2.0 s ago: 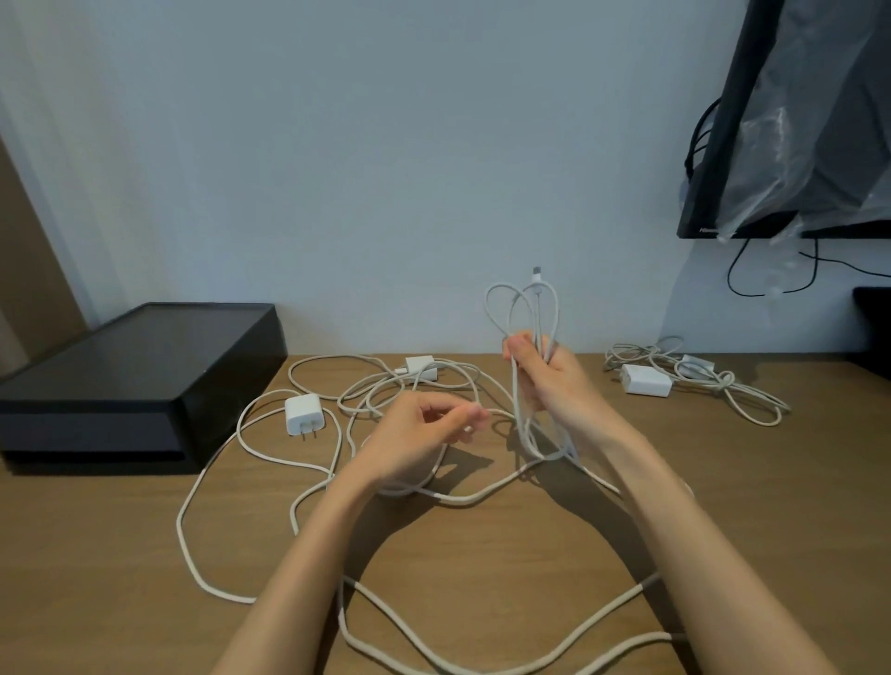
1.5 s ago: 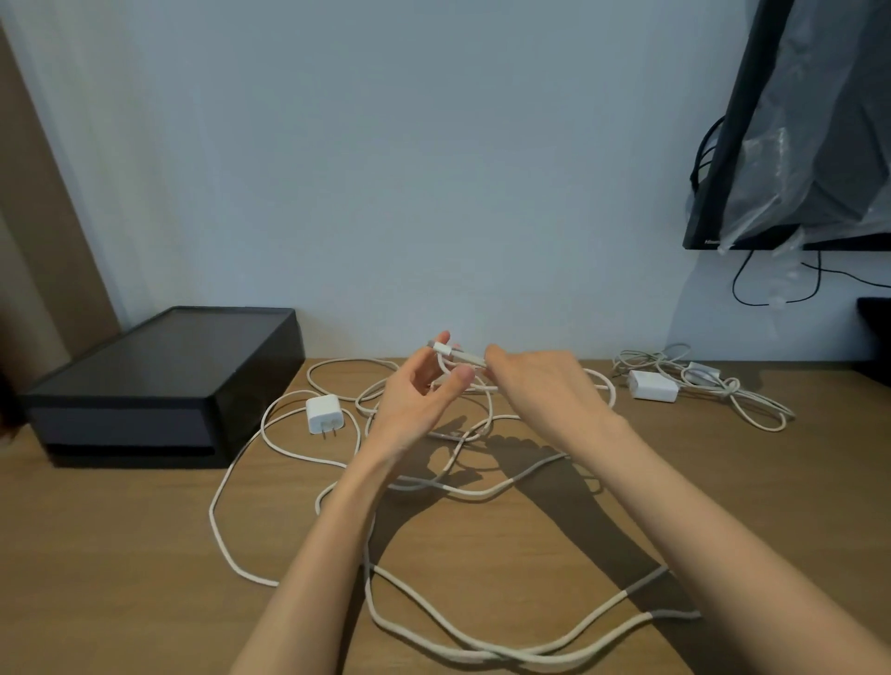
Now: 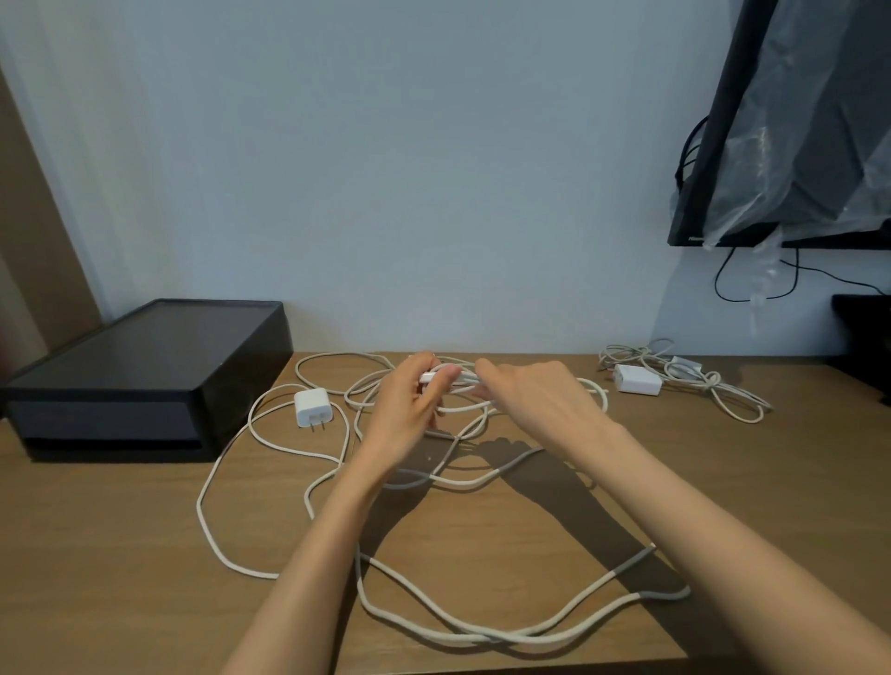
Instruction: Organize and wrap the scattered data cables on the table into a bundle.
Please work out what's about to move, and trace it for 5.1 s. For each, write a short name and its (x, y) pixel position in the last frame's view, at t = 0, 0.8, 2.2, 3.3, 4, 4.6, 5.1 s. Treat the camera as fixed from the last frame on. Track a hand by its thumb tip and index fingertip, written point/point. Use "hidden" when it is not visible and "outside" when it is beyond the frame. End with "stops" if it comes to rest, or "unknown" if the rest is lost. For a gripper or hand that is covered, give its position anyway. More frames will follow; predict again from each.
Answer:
long white charging cable with adapter: (471, 387) (555, 372) (507, 405) (551, 373) (507, 390) (592, 368) (549, 392)
left hand: (458, 365)/(450, 387) (433, 343)/(452, 340) (457, 385)/(473, 400) (430, 363)/(457, 357) (486, 428)/(497, 445) (454, 398)/(469, 410) (436, 385)/(433, 384)
right hand: (468, 380)/(478, 369) (546, 328)/(553, 362) (513, 423)/(526, 423) (541, 371)/(523, 365) (482, 383)/(477, 403) (587, 323)/(583, 339) (563, 394)/(556, 406)

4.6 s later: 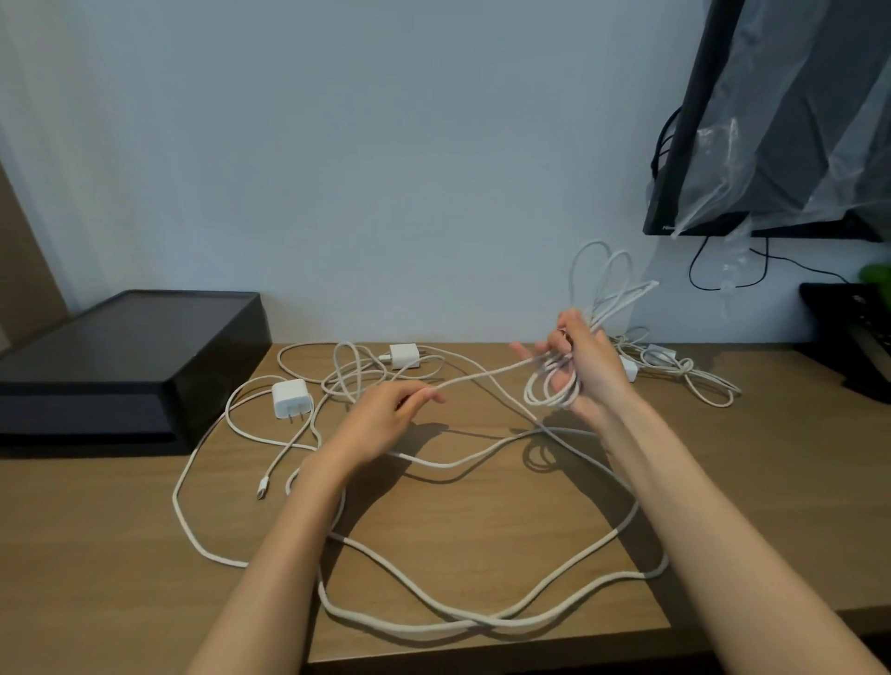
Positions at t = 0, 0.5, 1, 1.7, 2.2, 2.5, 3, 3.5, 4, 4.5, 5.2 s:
long white charging cable with adapter: (568, 355) (527, 378) (504, 369) (492, 388) (497, 374) (493, 381) (470, 397) (460, 382) (589, 349) (554, 381) (492, 376)
left hand: (433, 387)/(448, 398) (415, 373)/(412, 372) (431, 368)/(436, 361) (435, 351)/(445, 352) (433, 366)/(424, 322) (464, 420)/(466, 322) (427, 408)/(431, 392) (428, 387)/(424, 350) (398, 336)/(407, 357) (391, 315)/(414, 316) (454, 381)/(462, 400)
right hand: (564, 310)/(558, 326) (540, 381)/(534, 393) (494, 362)/(496, 372) (476, 395)/(473, 415) (513, 375)/(505, 385) (508, 384)/(506, 391) (452, 414)/(479, 419) (456, 387)/(476, 400) (591, 300)/(594, 323) (552, 347)/(540, 366) (471, 342)/(464, 372)

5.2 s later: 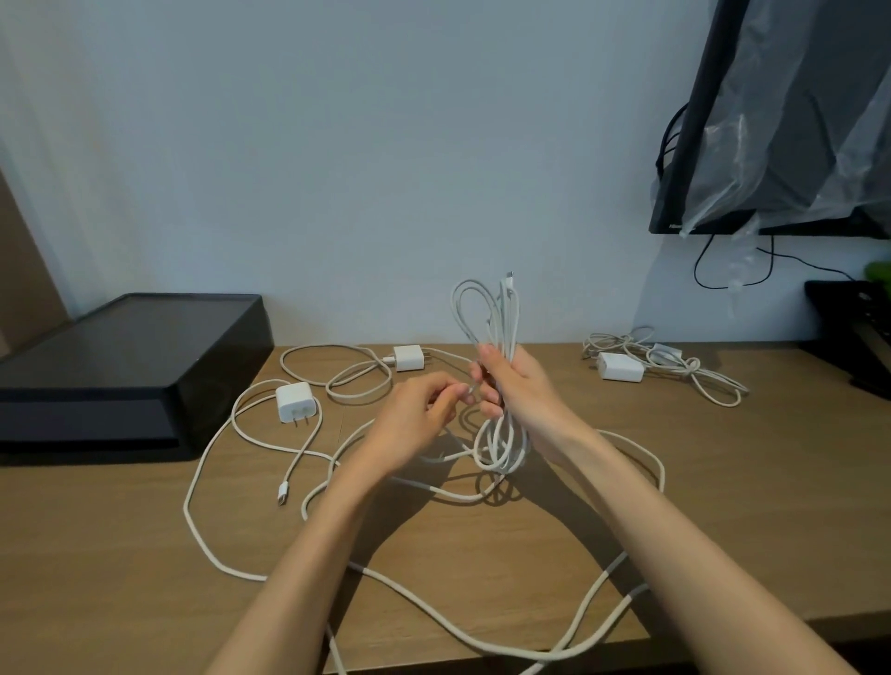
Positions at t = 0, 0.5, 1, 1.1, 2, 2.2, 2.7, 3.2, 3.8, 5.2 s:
long white charging cable with adapter: (500, 379) (585, 329) (601, 353) (585, 361) (526, 391) (507, 406) (495, 406) (509, 401) (578, 377) (531, 370)
left hand: (461, 384)/(470, 402) (418, 340)/(430, 371) (455, 392)/(461, 409) (445, 390)/(451, 405) (457, 367)/(454, 378) (463, 369)/(460, 376) (436, 349)/(428, 354) (424, 346)/(424, 352) (413, 345)/(430, 360) (486, 386)/(490, 397)
right hand: (478, 344)/(472, 375) (577, 298)/(579, 310) (590, 317)/(586, 320) (574, 319)/(564, 322) (495, 359)/(487, 369) (472, 371)/(463, 372) (454, 370)/(457, 393) (469, 379)/(495, 412) (567, 319)/(573, 355) (492, 339)/(481, 353)

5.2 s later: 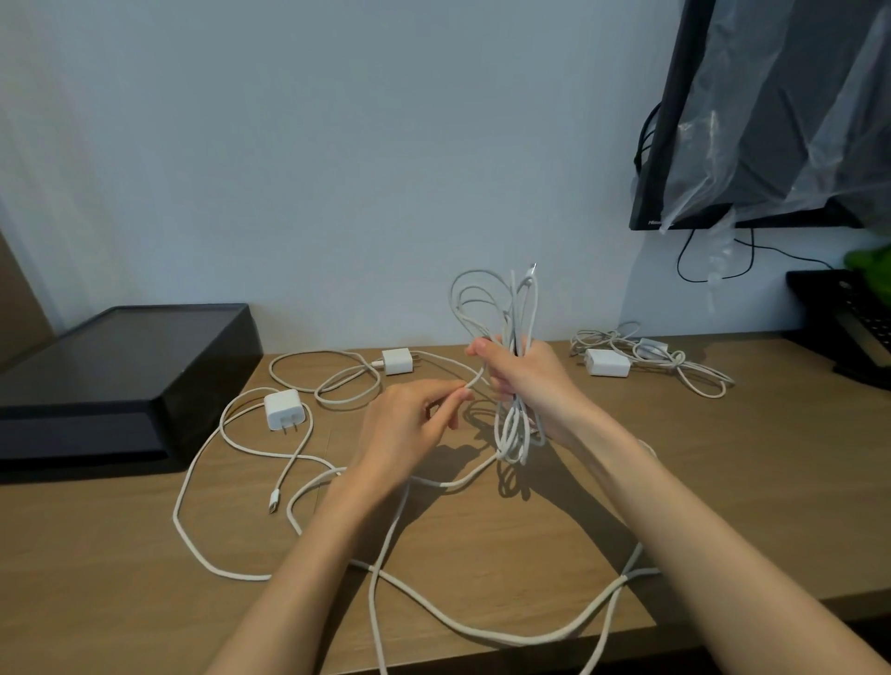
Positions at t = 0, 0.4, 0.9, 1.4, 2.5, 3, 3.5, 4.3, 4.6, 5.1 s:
long white charging cable with adapter: (514, 369) (523, 362) (583, 366) (535, 395) (496, 416) (497, 423) (555, 395) (506, 398) (501, 395) (559, 355)
left hand: (469, 387)/(475, 398) (475, 397)/(471, 437) (406, 363)/(407, 399) (434, 375)/(423, 387) (417, 355)/(408, 369) (404, 343)/(393, 366) (386, 341)/(414, 348) (464, 394)/(467, 425) (476, 404)/(484, 429) (456, 386)/(471, 399)
right hand: (474, 340)/(464, 354) (504, 325)/(491, 349) (548, 325)/(545, 346) (486, 364)/(481, 387) (427, 412)/(470, 426) (437, 427)/(485, 443) (524, 341)/(547, 378) (458, 367)/(468, 388) (466, 358)/(460, 380) (542, 323)/(533, 347)

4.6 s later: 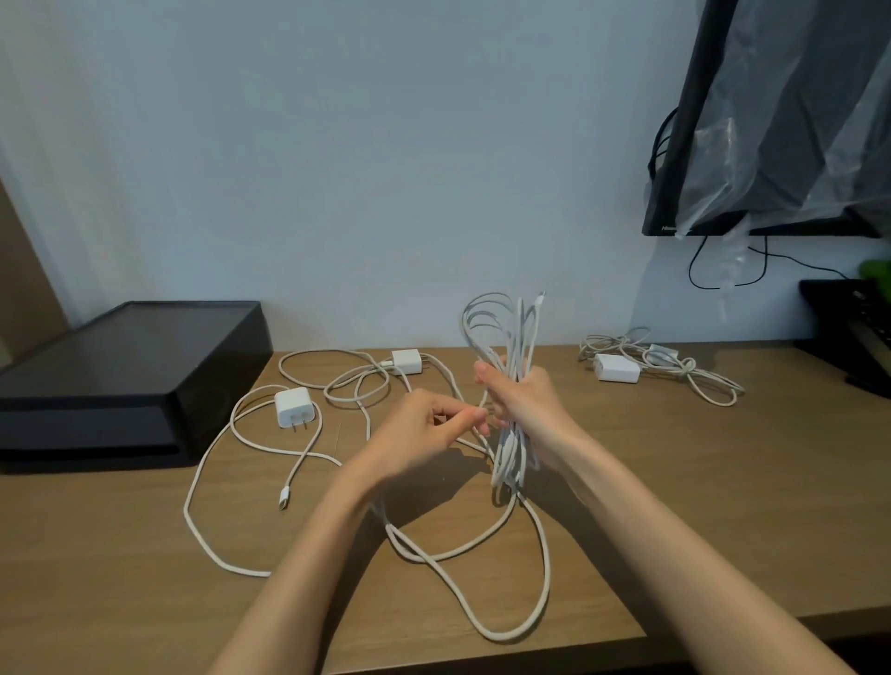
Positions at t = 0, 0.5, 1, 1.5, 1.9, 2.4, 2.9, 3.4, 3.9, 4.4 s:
long white charging cable with adapter: (512, 398) (572, 359) (581, 390) (533, 411) (512, 412) (519, 431) (585, 407) (524, 404) (513, 395) (578, 358)
left hand: (488, 406)/(495, 432) (467, 388)/(482, 401) (397, 365)/(393, 383) (459, 395)/(454, 410) (444, 370)/(437, 381) (426, 347)/(419, 368) (403, 340)/(416, 352) (458, 377)/(465, 387) (489, 402)/(500, 414) (462, 388)/(472, 408)
right hand: (477, 360)/(471, 382) (554, 327)/(545, 350) (528, 362)/(529, 382) (487, 385)/(476, 381) (471, 383)/(466, 376) (456, 418)/(496, 441) (549, 344)/(564, 382) (491, 370)/(480, 388) (480, 362)/(471, 375) (561, 320)/(551, 337)

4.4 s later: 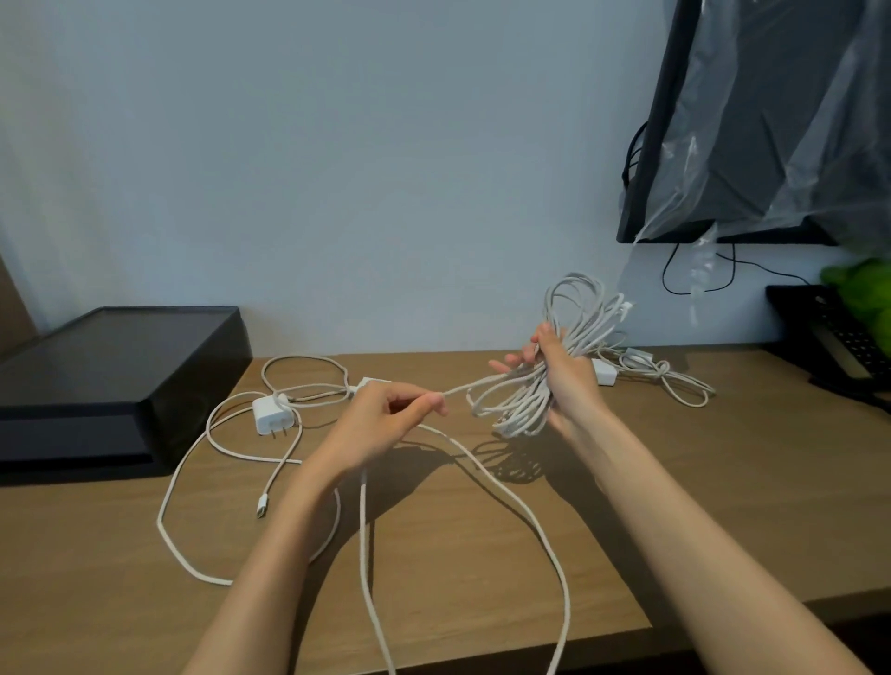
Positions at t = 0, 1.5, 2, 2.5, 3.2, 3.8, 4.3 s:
long white charging cable with adapter: (554, 362) (517, 430) (502, 433) (522, 424) (585, 379) (562, 419) (571, 406)
left hand: (441, 392)/(451, 412) (447, 424)/(466, 400) (447, 400)/(463, 368) (424, 385)/(415, 394) (387, 393)/(393, 405) (372, 343)/(397, 352) (415, 424)/(398, 378)
right hand: (538, 325)/(529, 341) (473, 404)/(470, 423) (464, 402)/(459, 417) (479, 374)/(477, 410) (571, 329)/(575, 363) (527, 381)/(527, 405) (555, 366)/(542, 387)

